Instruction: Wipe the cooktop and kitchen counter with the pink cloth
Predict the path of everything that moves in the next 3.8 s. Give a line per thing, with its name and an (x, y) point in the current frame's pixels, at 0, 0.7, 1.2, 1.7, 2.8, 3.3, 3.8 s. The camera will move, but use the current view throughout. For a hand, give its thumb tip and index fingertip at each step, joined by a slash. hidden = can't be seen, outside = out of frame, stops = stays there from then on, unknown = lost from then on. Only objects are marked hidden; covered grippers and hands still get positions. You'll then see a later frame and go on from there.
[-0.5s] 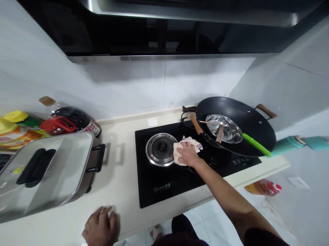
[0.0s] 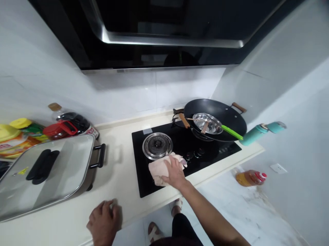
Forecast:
pink cloth: (166, 168) (207, 162) (212, 151) (218, 168) (138, 216) (161, 177) (161, 178)
left hand: (114, 205)/(112, 202) (114, 198)/(109, 199) (115, 197)/(108, 199) (116, 200)/(110, 200) (111, 214)/(113, 208) outside (163, 188)/(160, 174)
right hand: (163, 178)/(164, 162) (212, 170)/(207, 160) (208, 152)/(207, 144) (222, 171)/(220, 161) (137, 234)/(128, 216) (163, 188)/(164, 170) (180, 170)/(179, 167)

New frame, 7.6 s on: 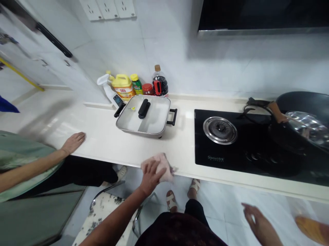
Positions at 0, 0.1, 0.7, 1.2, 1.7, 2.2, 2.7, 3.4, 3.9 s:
pink cloth: (160, 167) (154, 167) (173, 171) (175, 170) (162, 155) (179, 139) (185, 113) (190, 152) (154, 162)
left hand: (163, 177)/(165, 169) (154, 175)/(154, 165) (172, 178)/(171, 165) (170, 181)/(172, 160) (165, 160)/(158, 147) (181, 135)/(175, 128) (194, 111)/(187, 107) (197, 154)/(197, 145) (155, 163)/(154, 154)

